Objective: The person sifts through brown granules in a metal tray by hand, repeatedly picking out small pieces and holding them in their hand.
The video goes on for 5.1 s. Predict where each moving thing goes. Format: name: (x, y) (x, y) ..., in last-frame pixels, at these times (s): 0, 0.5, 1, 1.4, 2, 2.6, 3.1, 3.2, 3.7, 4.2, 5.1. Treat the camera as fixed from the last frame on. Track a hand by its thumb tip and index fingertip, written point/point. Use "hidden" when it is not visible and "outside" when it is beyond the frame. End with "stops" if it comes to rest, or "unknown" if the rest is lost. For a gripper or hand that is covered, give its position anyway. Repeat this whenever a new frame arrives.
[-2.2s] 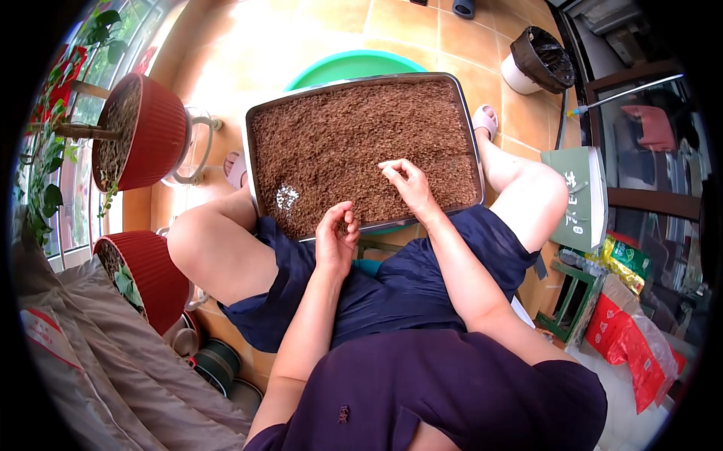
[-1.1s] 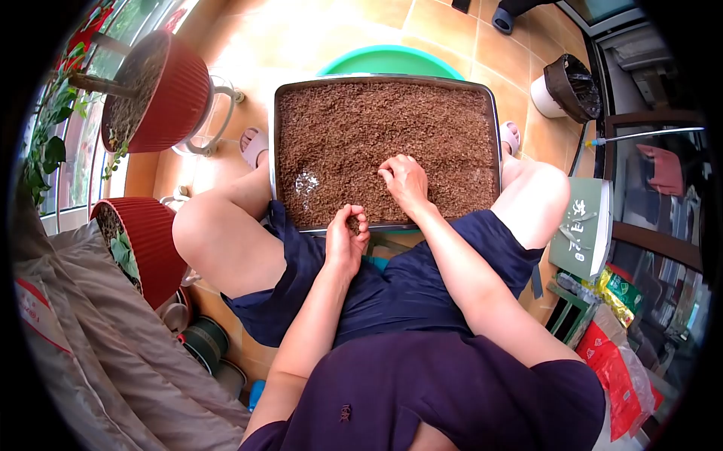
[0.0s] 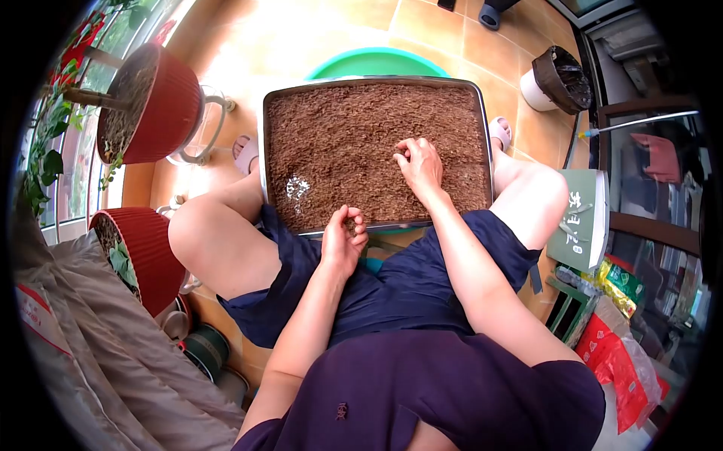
small clump of brown bits: (350, 227) (350, 225) (351, 224) (351, 224) (352, 223) hidden hidden hidden (366, 227) (360, 224) (350, 220)
left hand: (344, 206)/(354, 212) (344, 205)/(355, 208) (359, 203)/(363, 209) (354, 202)/(359, 210) (352, 205)/(357, 199) (368, 204)/(371, 201) (353, 200)/(357, 206) (346, 198)/(353, 204) (364, 209)/(371, 210) (355, 205)/(363, 205) (344, 200)/(356, 211)
right hand: (400, 154)/(403, 151) (404, 159)/(403, 160) (370, 210)/(373, 206) (373, 209)/(374, 207) (401, 177)/(396, 174) (375, 207)/(380, 199) (372, 212)/(378, 204) (382, 203)/(386, 200) (419, 169)/(420, 166) (410, 169)/(414, 167) (400, 177)/(399, 173)

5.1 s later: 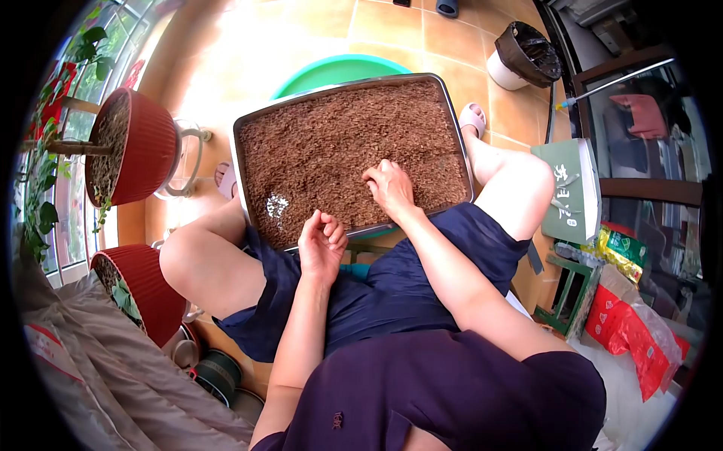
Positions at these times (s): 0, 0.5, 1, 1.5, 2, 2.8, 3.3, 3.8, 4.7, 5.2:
small clump of brown bits: (323, 230) (320, 232) (321, 232) (333, 235) (318, 235) (287, 236) (309, 232) (320, 228) (315, 233) (321, 233)
left hand: (315, 212)/(326, 221) (310, 213)/(322, 219) (313, 213)/(324, 218) (321, 215)/(337, 212) (292, 219)/(288, 230) (272, 224)/(268, 222) (294, 213)/(299, 198) (308, 211)/(317, 202) (307, 214)/(311, 221) (314, 213)/(318, 219)
right hand: (370, 180)/(369, 177) (395, 160)/(391, 158) (383, 164)/(376, 163) (330, 226)/(319, 225) (410, 151)/(420, 138) (426, 184)/(435, 172) (382, 153)/(385, 151) (371, 161)/(373, 162) (390, 143)/(391, 146) (388, 186)/(387, 180)

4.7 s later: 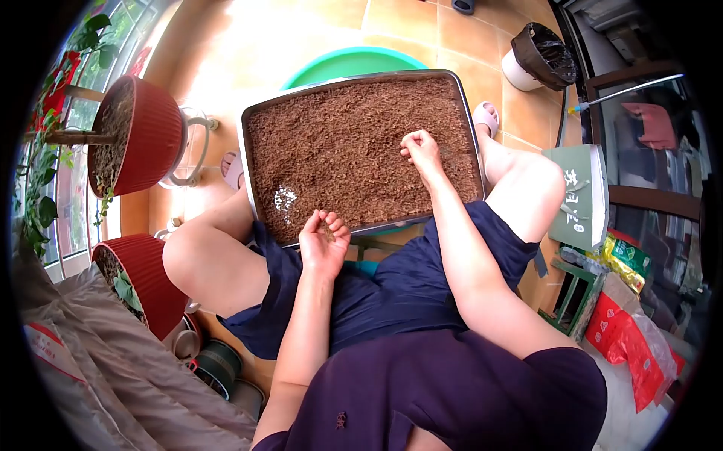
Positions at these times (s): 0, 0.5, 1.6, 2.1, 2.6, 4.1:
left hand: (317, 210)/(321, 217) (324, 210)/(328, 216) (321, 210)/(328, 214) (323, 210)/(328, 220) (326, 209)/(332, 217) (347, 207)/(347, 209)
right hand: (403, 139)/(405, 142) (400, 184)/(400, 178) (409, 158)/(412, 159) (395, 173)/(401, 172) (399, 162)/(395, 165) (362, 183)/(359, 183)

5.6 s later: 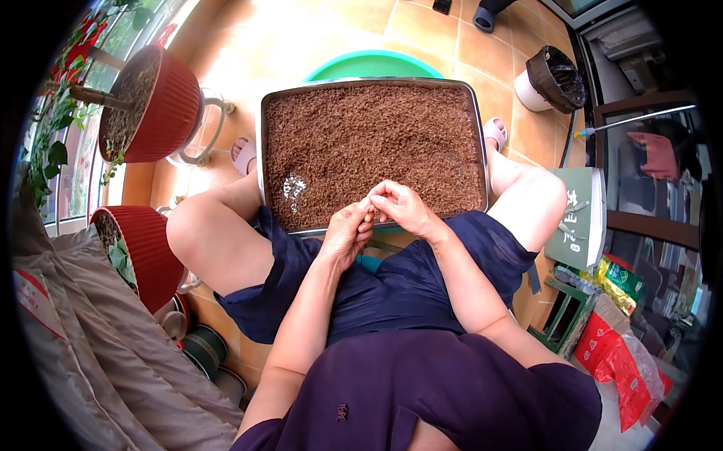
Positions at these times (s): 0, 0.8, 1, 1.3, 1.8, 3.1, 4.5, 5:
small clump of brown bits: hidden (338, 225) (320, 226) (317, 224) (328, 219) (304, 222) (336, 218) hidden
left hand: (366, 200)/(370, 211) (334, 208)/(342, 208) (313, 208)/(318, 214) (301, 208)/(314, 213) (317, 199)/(330, 199) (287, 209)/(299, 210) (330, 199)/(338, 196) (365, 195)/(369, 196)
right hand: (372, 197)/(368, 199) (347, 209)/(347, 207) (353, 185)/(354, 182) (347, 187)/(349, 185) (368, 172)/(365, 172) (327, 197)/(321, 190) (403, 172)/(407, 175) (373, 191)/(375, 192)

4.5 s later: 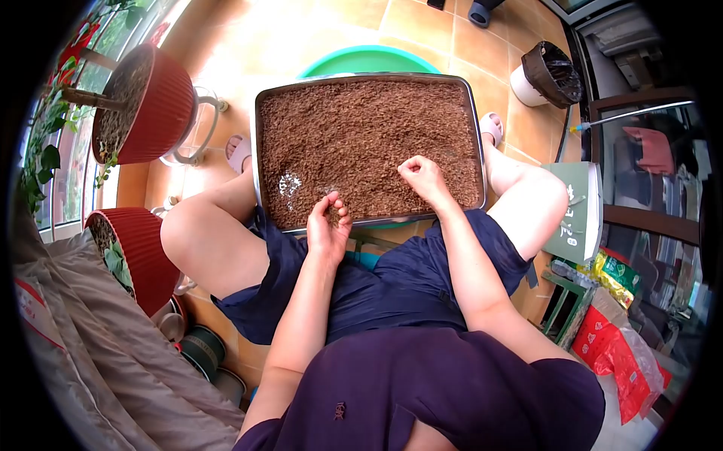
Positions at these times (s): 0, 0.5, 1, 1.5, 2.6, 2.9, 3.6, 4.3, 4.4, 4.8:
small clump of brown bits: (333, 215) hidden hidden hidden (326, 216) (328, 215) (348, 213) (335, 216) (335, 215) (330, 217)
left hand: (327, 196)/(335, 193) (363, 191)/(367, 192) (363, 195)/(363, 202) (353, 188)/(358, 197) (315, 195)/(326, 204) (320, 195)/(328, 204) (341, 192)/(355, 194) (327, 191)/(336, 204) (328, 190)/(337, 204) (321, 194)/(332, 205)
right hand: (401, 168)/(404, 171) (371, 187)/(373, 188) (370, 202)/(374, 199) (376, 194)/(378, 196) (350, 169)/(350, 166) (368, 162)/(367, 165) (379, 179)/(371, 176) (451, 186)/(456, 174) (443, 194)/(450, 179) (384, 156)/(394, 133)

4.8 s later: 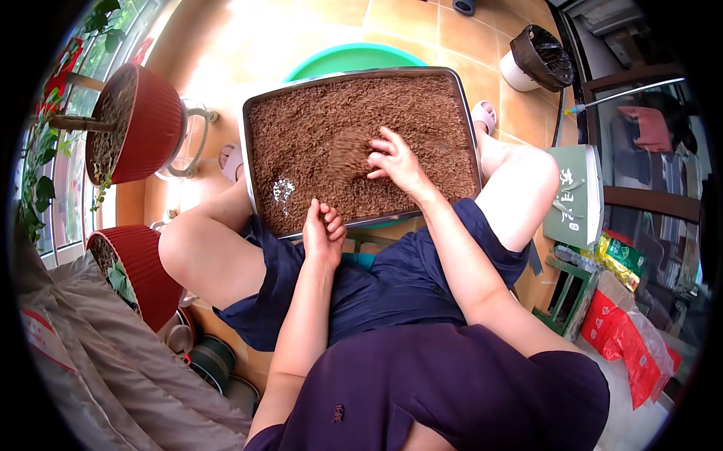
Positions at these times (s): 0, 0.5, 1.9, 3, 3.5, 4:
small clump of brown bits: (323, 221) (327, 217) (326, 218) (333, 218) (331, 217) (341, 214)
left hand: (313, 198)/(325, 208) (320, 195)/(328, 182) (322, 197)/(328, 185) (330, 196)/(337, 185) (327, 197)/(334, 186) (335, 191)/(349, 190)
right hand: (373, 155)/(383, 130) (396, 154)/(397, 152) (406, 139)/(409, 139) (397, 152)/(400, 153) (385, 152)/(384, 156) (366, 166)/(362, 168)

